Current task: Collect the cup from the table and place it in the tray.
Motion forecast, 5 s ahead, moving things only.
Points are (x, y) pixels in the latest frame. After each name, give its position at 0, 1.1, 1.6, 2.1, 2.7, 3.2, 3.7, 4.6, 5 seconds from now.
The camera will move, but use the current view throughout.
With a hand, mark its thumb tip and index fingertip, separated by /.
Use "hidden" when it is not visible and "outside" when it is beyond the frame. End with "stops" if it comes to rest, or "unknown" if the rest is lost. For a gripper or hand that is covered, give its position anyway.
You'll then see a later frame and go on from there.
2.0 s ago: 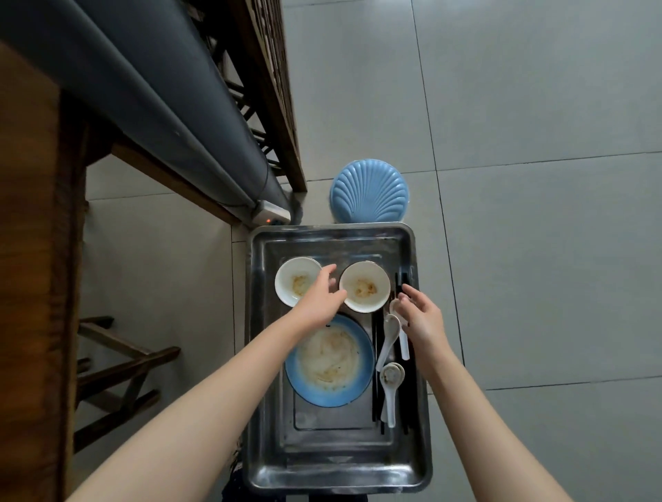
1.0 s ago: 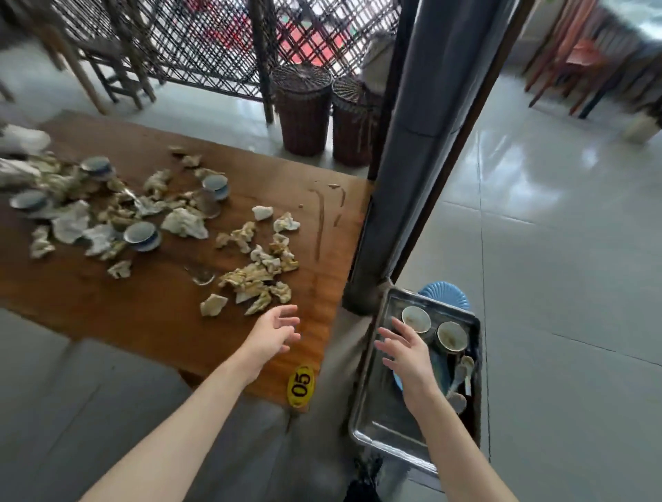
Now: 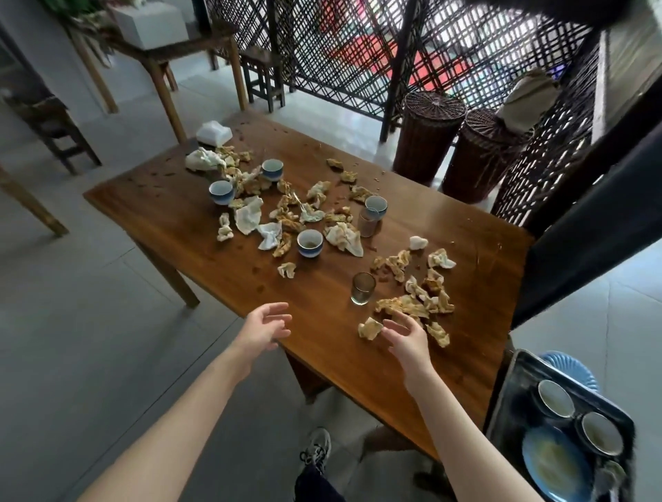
green-tinted drinking glass: (362, 289) (312, 216) (279, 185) (265, 181) (296, 196) (364, 310) outside outside outside
green-tinted drinking glass: hidden (212, 164) (212, 164) (215, 170) (253, 146) (324, 247) (431, 404) (611, 447) (630, 463)
left hand: (282, 319)/(287, 306) (259, 229)/(266, 226) (209, 191)/(212, 187) (224, 184)/(218, 175) (265, 159)/(260, 147) (330, 272)/(336, 248) (426, 441)/(446, 401) (609, 476)/(618, 446) (631, 493)/(625, 456)
right hand: (381, 326)/(391, 310) (296, 222)/(316, 206) (261, 188)/(279, 177) (248, 183)/(268, 177) (277, 195)/(301, 191) (338, 304)/(366, 302) (430, 488)/outside outside outside

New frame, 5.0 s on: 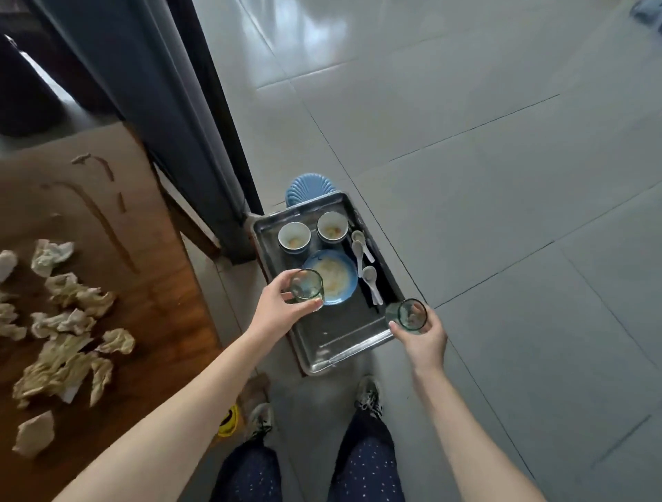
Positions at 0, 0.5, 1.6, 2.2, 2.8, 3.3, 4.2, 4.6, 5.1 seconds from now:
green-tinted drinking glass: (409, 315) (407, 315) (383, 293) stops
green-tinted drinking glass: (306, 287) (352, 315) (354, 316) (364, 307) (362, 302) stops
left hand: (324, 303)/(309, 276) (370, 323)/(353, 304) (368, 323)/(354, 305) (378, 314)/(361, 296) (369, 313)/(351, 301) (303, 328)/(284, 311) outside outside outside
right hand: (389, 327)/(409, 306) (398, 327)/(405, 303) (379, 305)/(380, 283) (414, 309)/(413, 294) (421, 309)/(418, 297) (388, 290)/(386, 276) outside outside outside

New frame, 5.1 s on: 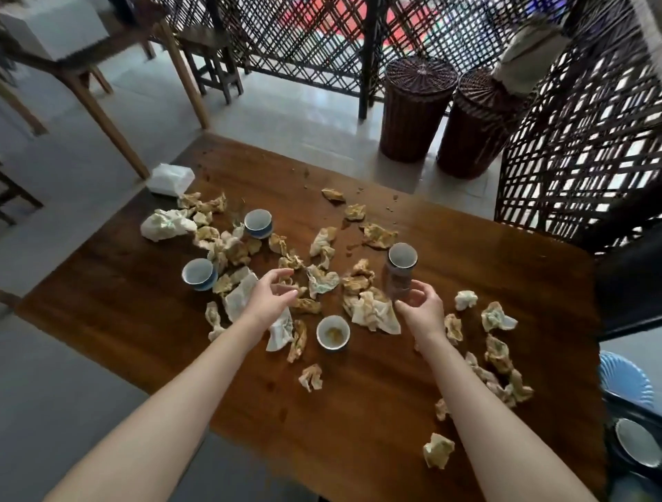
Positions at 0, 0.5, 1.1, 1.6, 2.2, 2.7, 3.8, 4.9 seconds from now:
clear drinking glass: (398, 283) (401, 283) (318, 232) (297, 236) (328, 284) (430, 451) outside outside
green-tinted drinking glass: (234, 215) (234, 215) (234, 215) (237, 209) (257, 202) (357, 337) outside outside
left hand: (297, 288)/(293, 269) (299, 269)/(298, 256) (231, 218)/(230, 208) (243, 218)/(238, 201) (266, 215)/(260, 193) (363, 366)/(366, 326) outside outside
right hand: (396, 302)/(409, 284) (384, 287)/(406, 276) (297, 229)/(321, 219) (278, 234)/(302, 223) (306, 278)/(335, 273) (402, 437)/(442, 443) outside outside

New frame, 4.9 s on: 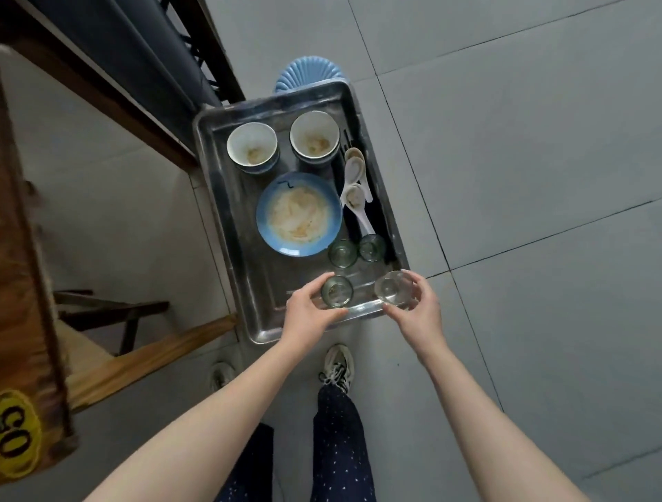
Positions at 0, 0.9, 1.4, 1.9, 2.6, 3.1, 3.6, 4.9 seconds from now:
clear drinking glass: (396, 290) (383, 284) stops
green-tinted drinking glass: (336, 292) (352, 288) stops
left hand: (349, 314)/(338, 275) (347, 316)/(322, 278) (133, 328)/(109, 282) outside outside outside outside outside
right hand: (381, 307)/(395, 274) (395, 312)/(401, 279) (335, 321)/(334, 275) outside outside outside outside outside

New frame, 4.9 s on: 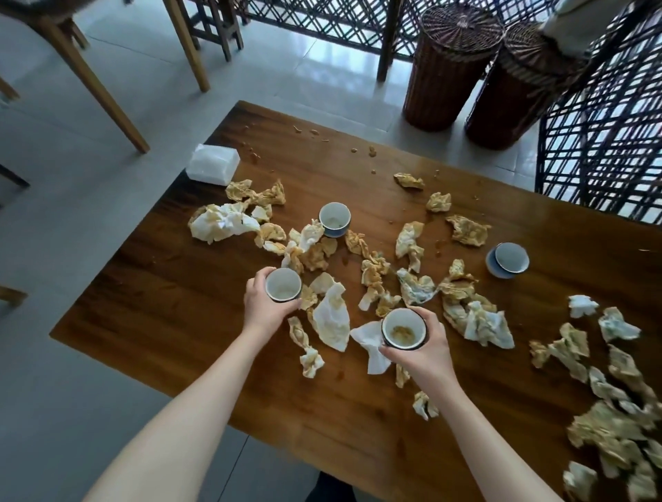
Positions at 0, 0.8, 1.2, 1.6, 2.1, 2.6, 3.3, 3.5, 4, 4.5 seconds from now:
blue and white teacup with brown residue: (403, 329) outside outside outside outside outside outside outside outside outside
blue and white teacup: (282, 286) outside outside outside outside outside outside stops
left hand: (302, 301)/(275, 270) outside outside outside outside outside outside outside outside outside
right hand: (377, 351)/(405, 309) outside outside outside outside outside outside outside outside outside

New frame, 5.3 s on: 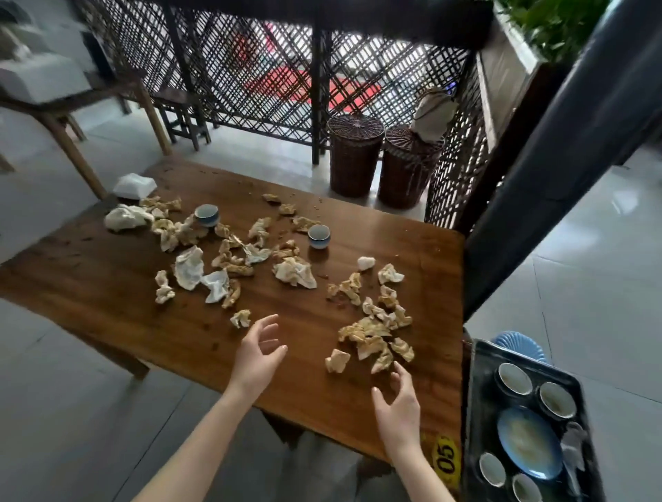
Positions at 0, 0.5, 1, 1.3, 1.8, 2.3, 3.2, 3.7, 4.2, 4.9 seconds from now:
blue and white teacup: (319, 236) (319, 236) (319, 236) (319, 236) (309, 227) (270, 219) (280, 227) (329, 299) (402, 459) (555, 473)
blue and white teacup: (207, 215) (207, 215) (207, 215) (207, 215) (207, 215) (207, 215) (222, 205) (274, 246) (347, 373) (475, 375)
left hand: (286, 346)/(279, 315) (230, 304)/(223, 281) (257, 261)/(253, 244) (260, 253)/(256, 236) (256, 245)/(250, 231) (211, 223)/(203, 208) (228, 216)/(223, 195) (277, 266)/(283, 236) (347, 405)/(362, 355) (480, 405)/(485, 357)
right hand: (373, 390)/(393, 362) (316, 316)/(338, 293) (318, 260)/(335, 245) (314, 249)/(333, 234) (297, 235)/(315, 219) (257, 229)/(275, 210) (260, 234)/(287, 219) (303, 299)/(341, 291) (361, 447)/(423, 457) (505, 455)/(577, 473)

